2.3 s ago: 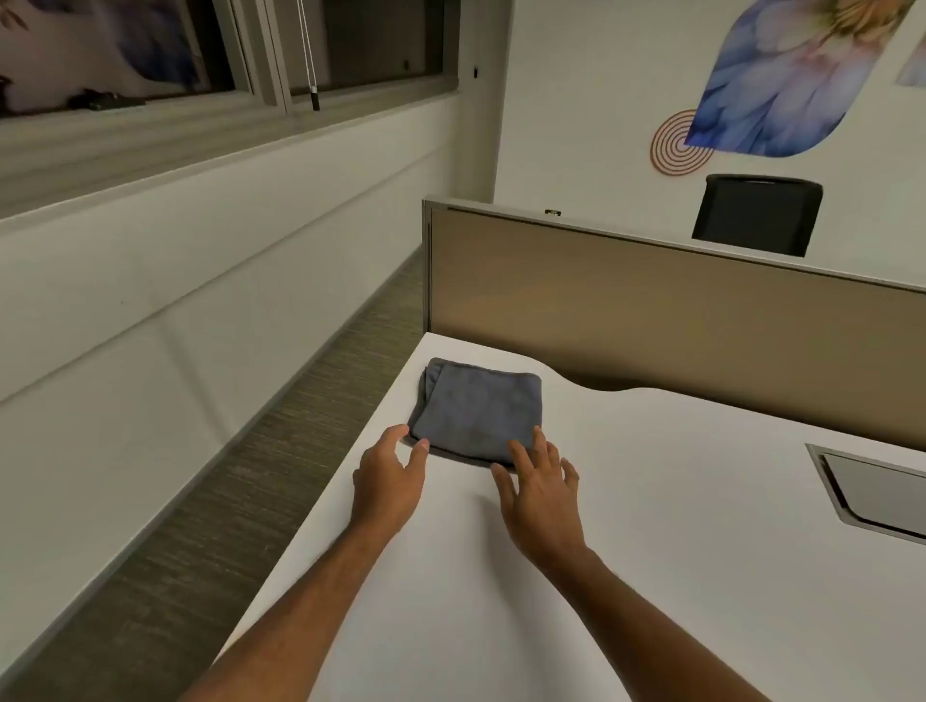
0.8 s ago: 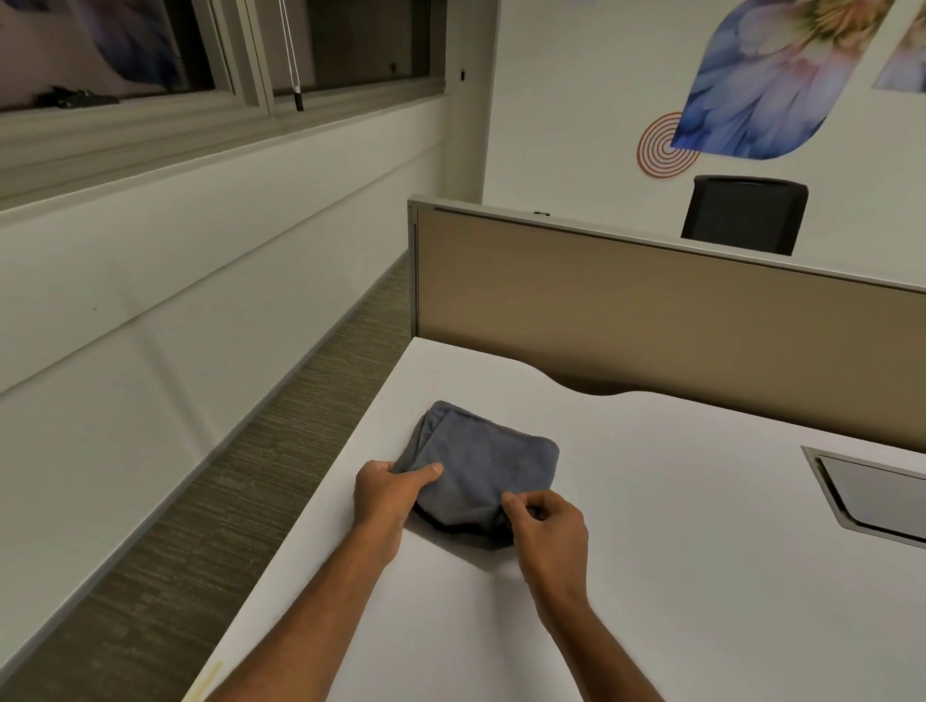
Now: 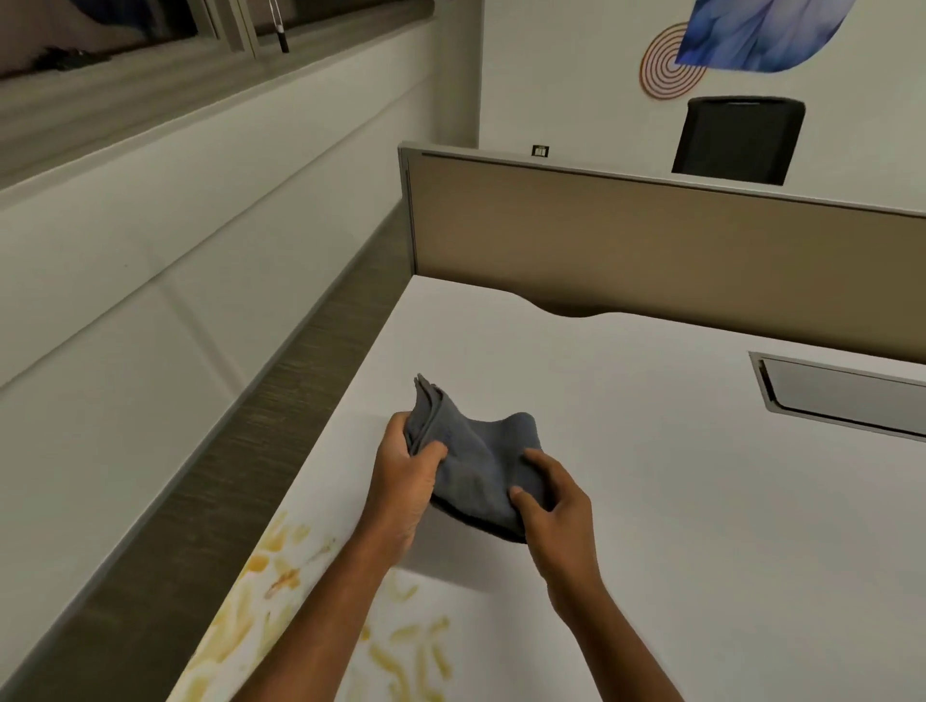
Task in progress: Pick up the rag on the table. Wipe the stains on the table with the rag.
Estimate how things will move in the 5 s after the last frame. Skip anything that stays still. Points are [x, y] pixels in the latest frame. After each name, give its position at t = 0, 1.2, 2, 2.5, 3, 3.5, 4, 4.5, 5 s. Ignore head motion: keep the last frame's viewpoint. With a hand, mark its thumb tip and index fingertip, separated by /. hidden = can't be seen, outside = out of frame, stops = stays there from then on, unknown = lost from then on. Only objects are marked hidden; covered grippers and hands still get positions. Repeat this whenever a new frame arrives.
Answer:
dark gray rag: [479, 463] outside outside outside outside outside outside outside outside
left hand: [439, 449]/[440, 424] outside outside outside outside outside outside outside outside
right hand: [517, 492]/[523, 452] outside outside outside outside outside outside outside outside

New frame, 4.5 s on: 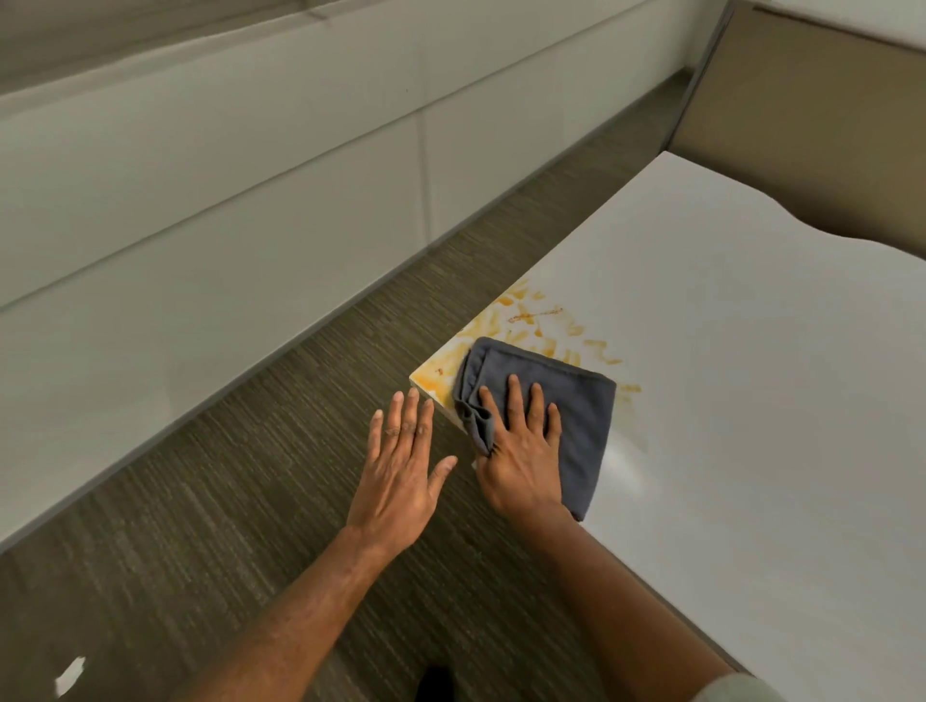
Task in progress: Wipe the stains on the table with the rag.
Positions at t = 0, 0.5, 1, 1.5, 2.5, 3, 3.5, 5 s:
dark gray rag: [538, 417] [527, 410] [489, 390] [471, 375] [559, 398] [600, 417] [553, 421] [586, 346]
left hand: [452, 458]/[421, 402] [426, 445]/[402, 393] [403, 432]/[383, 386] [407, 427]/[387, 382] [449, 447]/[427, 390] [446, 451]/[427, 391] stops
right hand: [482, 441]/[490, 381] [475, 435]/[480, 375] [446, 422]/[440, 366] [423, 405]/[419, 353] [496, 411]/[512, 356] [543, 429]/[562, 374] [498, 447]/[508, 386] [530, 349]/[553, 307]

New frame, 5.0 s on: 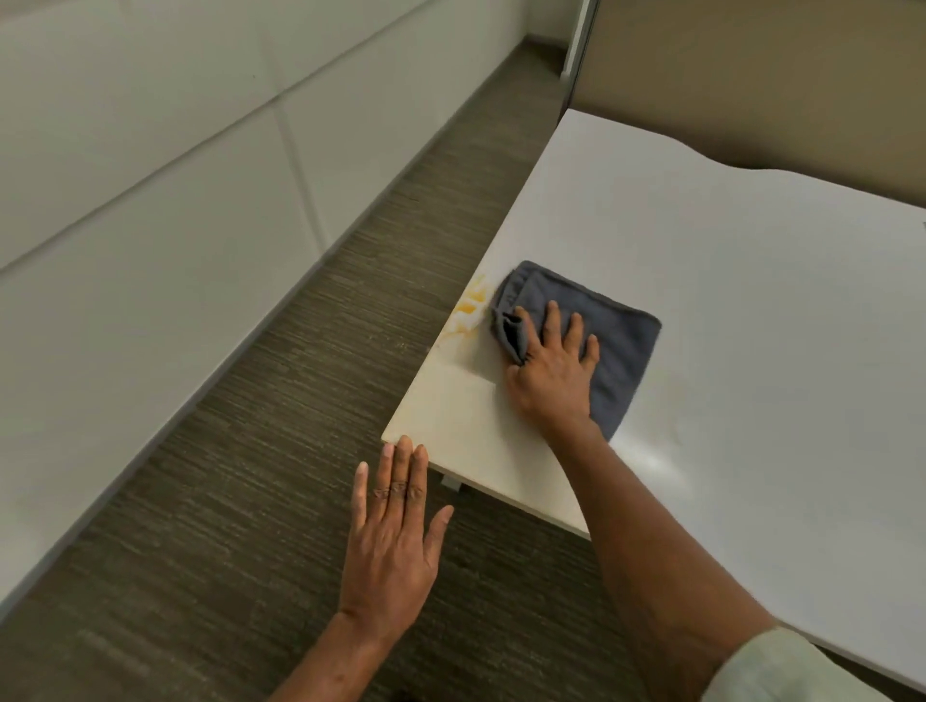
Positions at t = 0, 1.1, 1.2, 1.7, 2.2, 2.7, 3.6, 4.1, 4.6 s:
dark gray rag: [577, 339] [551, 332] [542, 315] [459, 362] [501, 355] [459, 398] [680, 485] [690, 399] [643, 356]
left hand: [445, 508]/[409, 447] [446, 511]/[414, 446] [446, 511]/[414, 446] [446, 512]/[409, 444] [425, 513]/[387, 451] [410, 511]/[360, 455] [479, 501]/[443, 440] [479, 491]/[445, 430] [483, 493]/[449, 431]
right hand: [514, 357]/[527, 302] [496, 355]/[504, 298] [483, 334]/[492, 281] [402, 409]/[400, 347] [436, 376]/[447, 318] [407, 458]/[389, 388] [603, 521]/[621, 432] [609, 408]/[636, 349] [571, 368]/[587, 314]

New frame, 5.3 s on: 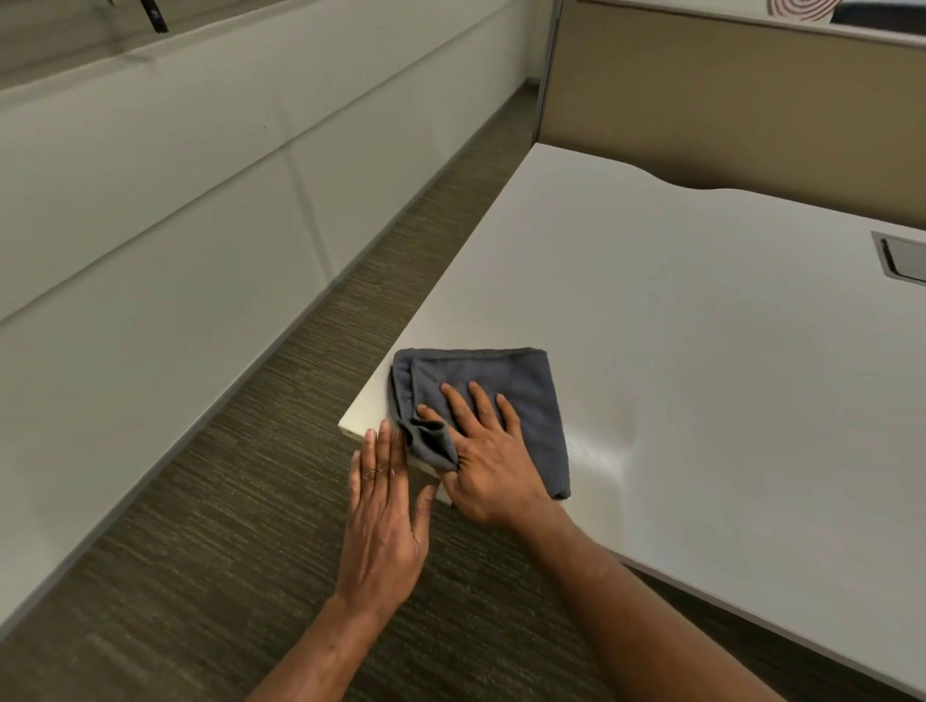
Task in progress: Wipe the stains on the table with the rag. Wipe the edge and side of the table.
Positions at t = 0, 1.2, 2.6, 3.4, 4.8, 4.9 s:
dark gray rag: [479, 414] [681, 533] [663, 575] [655, 573] [530, 493] [523, 489]
left hand: [431, 485]/[395, 432] [490, 574]/[449, 510] [536, 619]/[491, 584] [547, 621]/[504, 590] [488, 574]/[437, 547] [479, 570]/[432, 545]
right hand: [433, 457]/[423, 401] [642, 535]/[628, 528] [618, 655]/[599, 569] [653, 629]/[602, 574] [543, 543]/[491, 506] [537, 539]/[485, 502]

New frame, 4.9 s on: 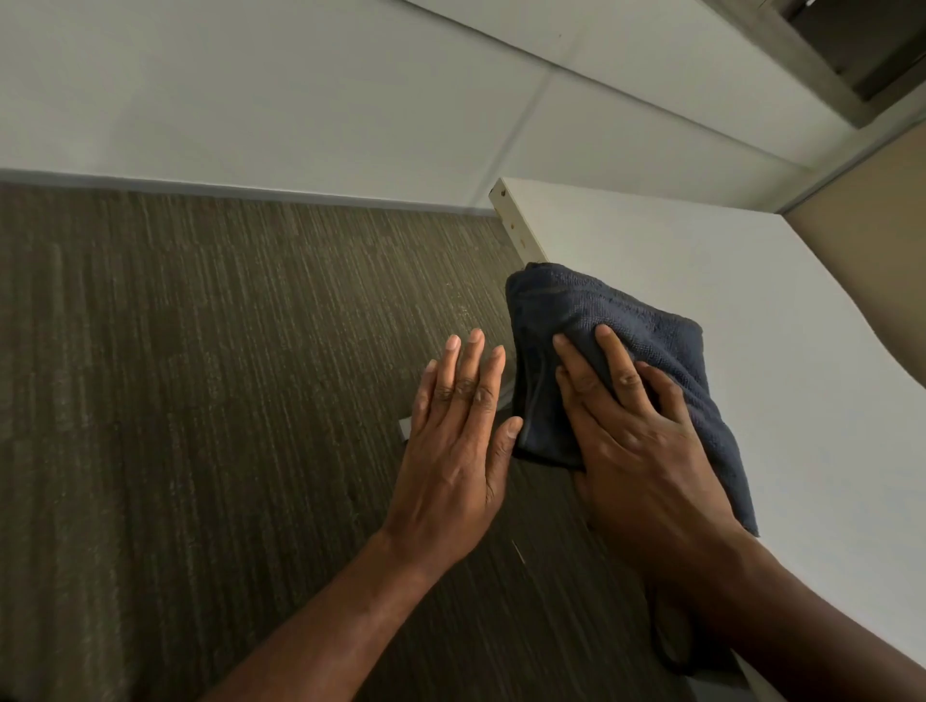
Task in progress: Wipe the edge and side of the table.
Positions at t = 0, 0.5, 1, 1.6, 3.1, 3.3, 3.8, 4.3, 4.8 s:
dark gray rag: [625, 385] [597, 335] [564, 274] [537, 227] [657, 79] [687, 81] [724, 99] [641, 160] [638, 186]
left hand: [509, 414]/[488, 348] [475, 386]/[477, 313] [456, 334]/[464, 259] [447, 283]/[443, 225] [466, 201]/[457, 144] [496, 192]/[473, 137] [531, 175]/[487, 123] [510, 190]/[472, 144] [561, 245]/[569, 180]
right hand: [580, 452]/[572, 364] [563, 398]/[545, 319] [531, 324]/[513, 254] [500, 275]/[488, 216] [682, 50]/[684, 40] [706, 56]/[706, 41] [706, 132]/[724, 104] [639, 171]/[631, 167] [636, 183]/[631, 190]

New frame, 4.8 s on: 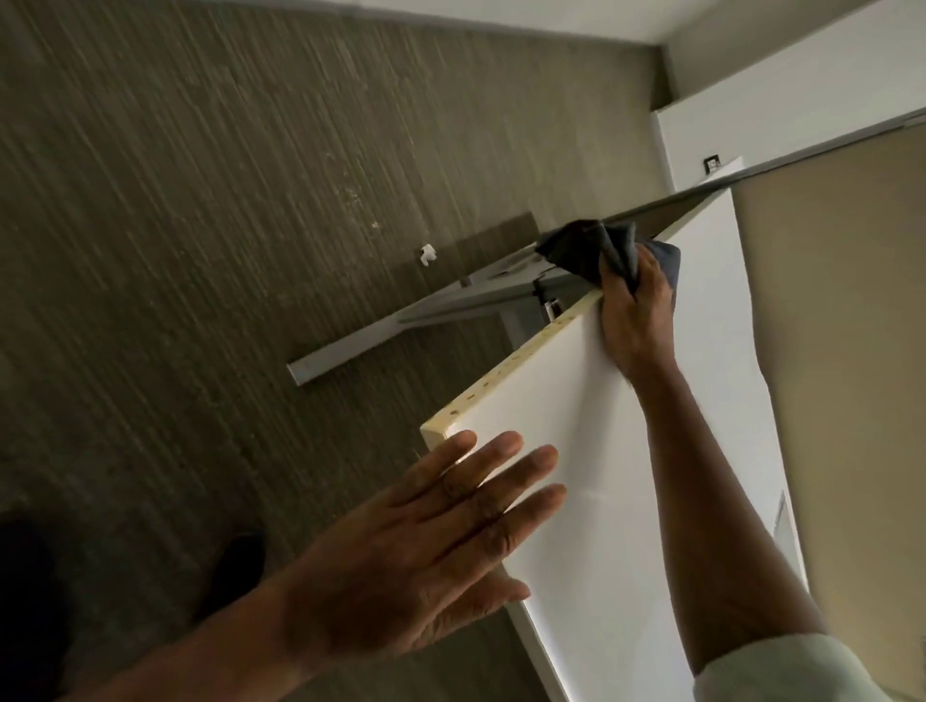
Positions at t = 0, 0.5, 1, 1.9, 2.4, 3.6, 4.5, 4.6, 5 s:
dark gray rag: [609, 256] [606, 254] [593, 275] [516, 337] [460, 385] [467, 409] [630, 327] [641, 340] [674, 419]
left hand: [523, 570]/[546, 466] [518, 570]/[540, 470] [500, 530]/[537, 464] [503, 535]/[532, 467] [506, 544]/[503, 475] [502, 545]/[503, 484] [603, 516]/[569, 417] [644, 467]/[581, 389] [689, 418]/[660, 419]
right hand: [609, 260]/[599, 248] [610, 261]/[595, 253] [598, 273]/[585, 271] [516, 338]/[499, 318] [481, 399]/[440, 388] [494, 409]/[480, 432] [636, 354]/[621, 326] [647, 375]/[647, 324] [647, 465]/[652, 395]

